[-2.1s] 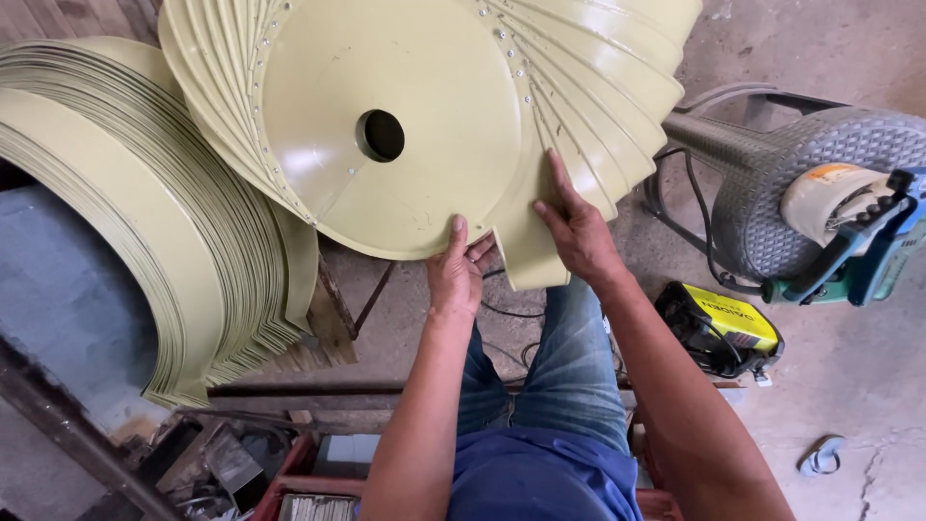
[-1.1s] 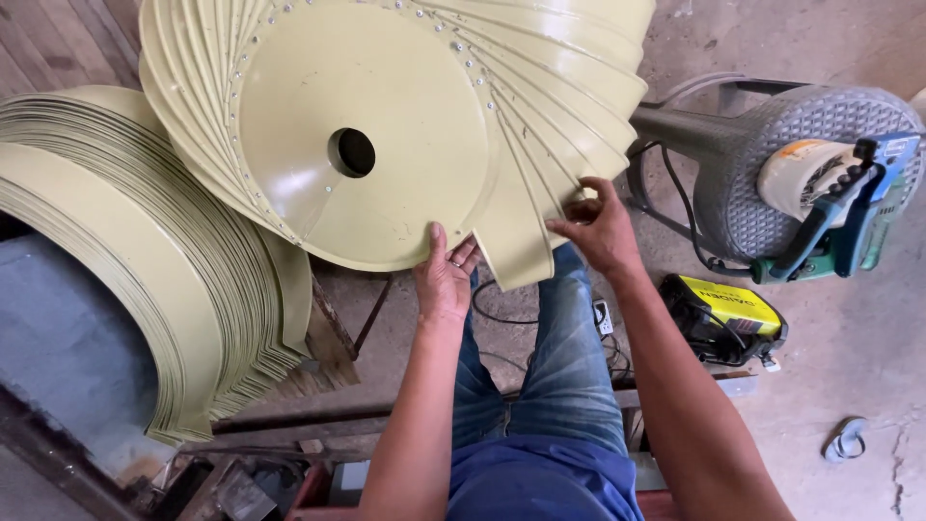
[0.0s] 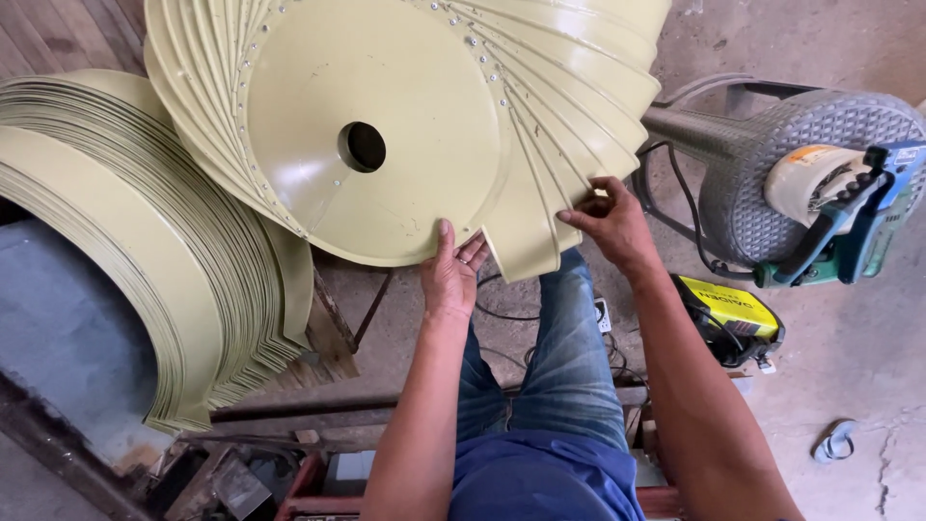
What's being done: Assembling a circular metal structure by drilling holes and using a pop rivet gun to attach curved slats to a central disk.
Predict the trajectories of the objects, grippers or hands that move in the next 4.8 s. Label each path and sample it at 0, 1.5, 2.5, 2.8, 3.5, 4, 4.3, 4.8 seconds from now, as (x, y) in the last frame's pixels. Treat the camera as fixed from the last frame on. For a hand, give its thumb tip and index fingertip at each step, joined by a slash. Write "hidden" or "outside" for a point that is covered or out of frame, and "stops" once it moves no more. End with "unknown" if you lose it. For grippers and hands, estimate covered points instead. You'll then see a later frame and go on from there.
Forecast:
blue pop rivet gun: (857, 211) (825, 230) (726, 256) (724, 291) (611, 454) (589, 452) (581, 448) (580, 424)
small metal pop rivet: hidden hidden hidden (871, 268) (719, 435) (690, 458) (688, 468) hidden
left hand: (444, 225)/(454, 217) (784, 332)/(775, 288) (679, 311)/(676, 299) (661, 334)/(662, 321) (565, 443)/(578, 429) (552, 442)/(564, 426) (548, 439)/(560, 423) (553, 420)/(551, 404)
right hand: (561, 216)/(588, 184) (765, 230)/(800, 235) (814, 166)/(810, 168) (891, 272)/(900, 266) (741, 454)/(749, 447) (707, 474)/(720, 476) (704, 477)/(720, 478) (710, 436)/(727, 437)

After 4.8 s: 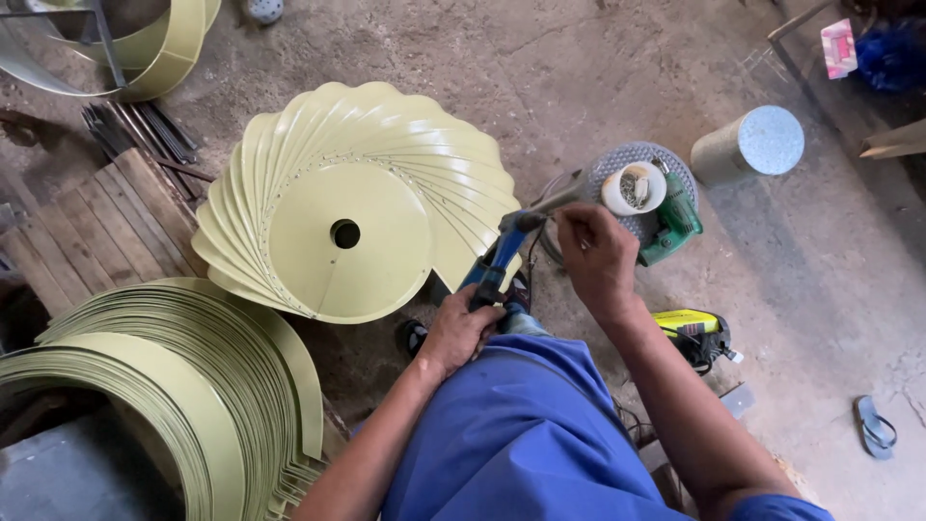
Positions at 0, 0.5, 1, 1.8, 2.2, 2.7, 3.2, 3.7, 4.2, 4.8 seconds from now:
blue pop rivet gun: (496, 260) (504, 243) (511, 229) (508, 235) (500, 238) (499, 239) (502, 234) (513, 232) (566, 240) (646, 169)
left hand: (499, 307)/(497, 307) (508, 293)/(511, 294) (526, 284)/(516, 290) (522, 282)/(516, 292) (517, 284)/(510, 290) (516, 287)/(507, 294) (516, 286)/(510, 288) (521, 284)/(527, 293) (533, 310)/(510, 301) (513, 346)/(495, 346)
right hand: (562, 216)/(568, 209) (624, 179)/(613, 177) (522, 229)/(504, 228) (568, 178)/(574, 178) (554, 178)/(566, 176) (548, 183)/(555, 177) (547, 189)/(548, 164) (512, 256)/(496, 247) (551, 232)/(568, 211) (635, 176)/(672, 170)

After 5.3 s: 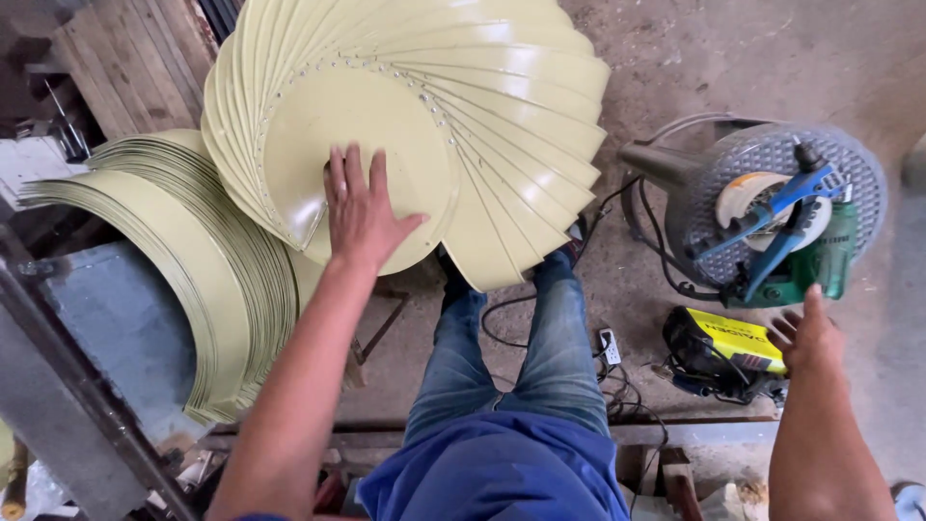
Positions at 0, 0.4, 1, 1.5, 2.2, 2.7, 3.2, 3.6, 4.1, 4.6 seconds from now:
green electric drill: (825, 258) (818, 266) (839, 291) (811, 448) (480, 233) (468, 217) (443, 192) (433, 183) (462, 195) (460, 190)
left hand: (426, 220)/(374, 148) (444, 207)/(388, 104) (446, 211)/(391, 109) (449, 209)/(397, 114) (444, 210)/(401, 114) (444, 212)/(404, 116) stops
right hand: (816, 286)/(810, 301) (793, 284)/(796, 289) (835, 317)/(815, 308) (837, 501)/(802, 452) (471, 267)/(510, 217) (459, 243)/(497, 202) (427, 217)/(474, 178) (420, 210)/(463, 171) (452, 219)/(492, 183) (450, 212)/(493, 180)

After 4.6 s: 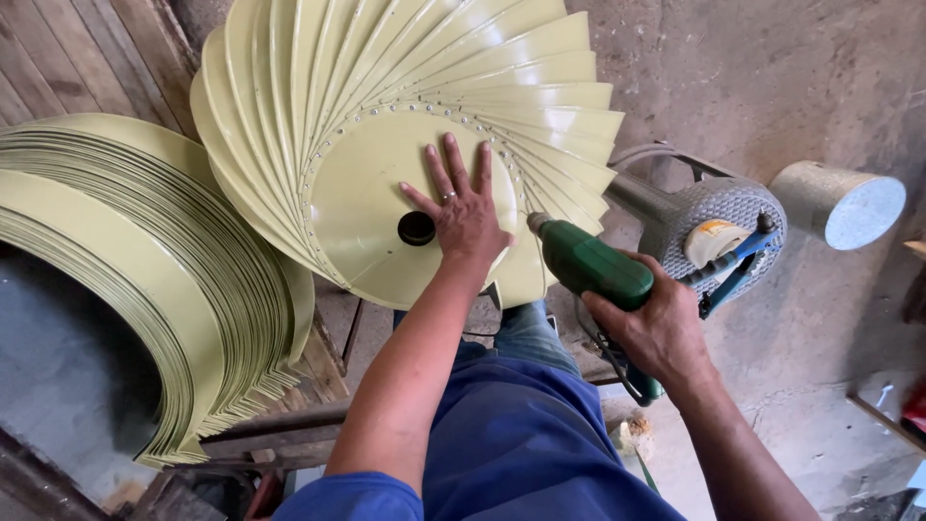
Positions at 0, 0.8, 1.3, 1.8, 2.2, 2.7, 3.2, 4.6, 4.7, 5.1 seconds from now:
green electric drill: (593, 269) (584, 260) (578, 259) (570, 258) stops
right hand: (592, 298)/(619, 255) (576, 292)/(606, 243) (570, 290)/(600, 240) (560, 293)/(592, 244) stops

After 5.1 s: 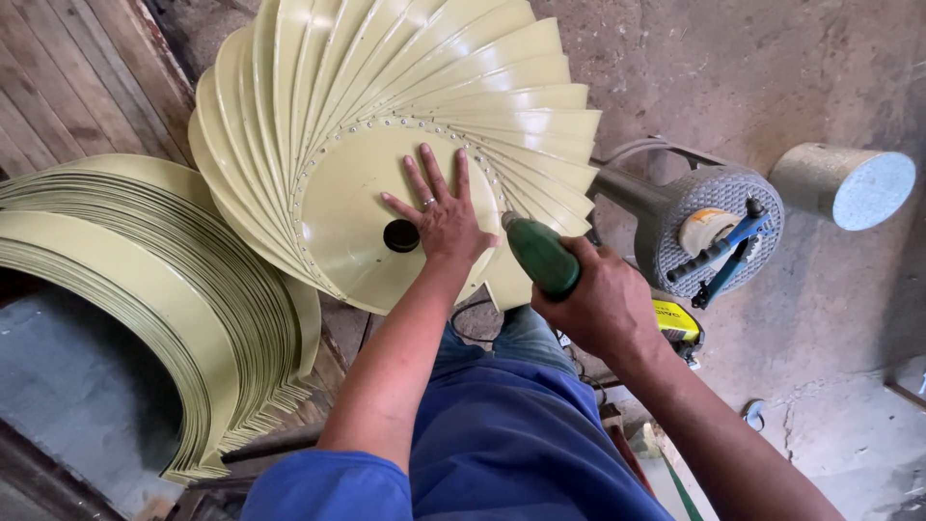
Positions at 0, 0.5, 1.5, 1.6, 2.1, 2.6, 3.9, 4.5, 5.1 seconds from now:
green electric drill: (543, 258) (538, 261) (537, 259) (538, 258) (538, 259) (557, 260) (560, 256) (544, 247) (581, 281)
right hand: (538, 288)/(561, 243) (533, 295)/(559, 246) (531, 290)/(557, 248) (531, 293)/(558, 248) (533, 294)/(558, 252) (543, 293)/(571, 243) (538, 289)/(573, 241) (530, 288)/(559, 241) (564, 325)/(601, 266)

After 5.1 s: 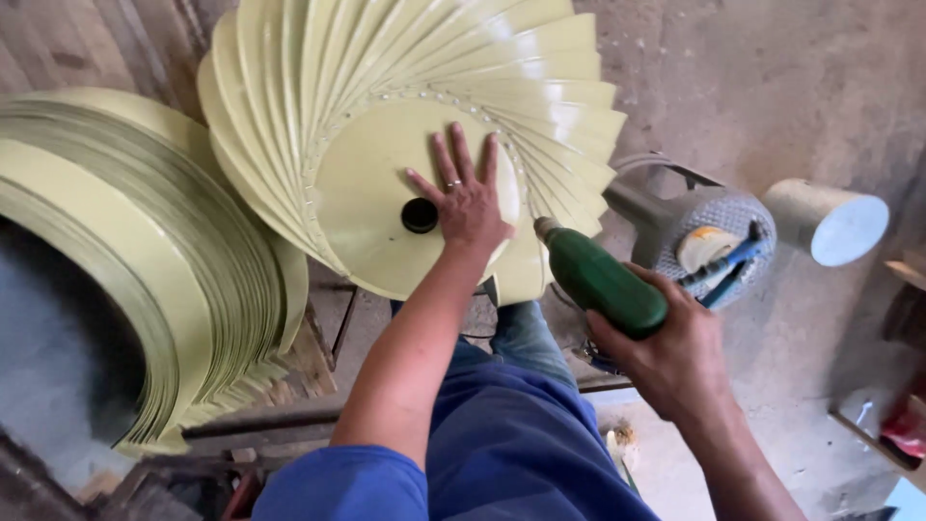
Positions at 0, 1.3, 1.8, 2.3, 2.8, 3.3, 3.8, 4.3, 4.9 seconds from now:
blue pop rivet gun: (731, 263) (731, 263) (743, 242) (627, 243) (584, 231) (588, 226) (566, 205) (559, 201) (551, 242)
green electric drill: (605, 285) (745, 286) stops
left hand: (508, 235)/(487, 132) (529, 235)/(485, 117) (533, 236)/(493, 121) (547, 232)/(517, 116) (537, 234)/(508, 120) (533, 230)/(510, 122) (528, 230)/(506, 120) (563, 206)/(515, 133) (564, 199)/(516, 130)
right hand: (595, 325)/(634, 269) (795, 298)/(759, 280) (734, 248)/(781, 263) (625, 261)/(658, 235) (578, 252)/(614, 226) (574, 255)/(617, 229) (563, 233)/(589, 232) (556, 230)/(575, 227) (535, 274)/(544, 269)

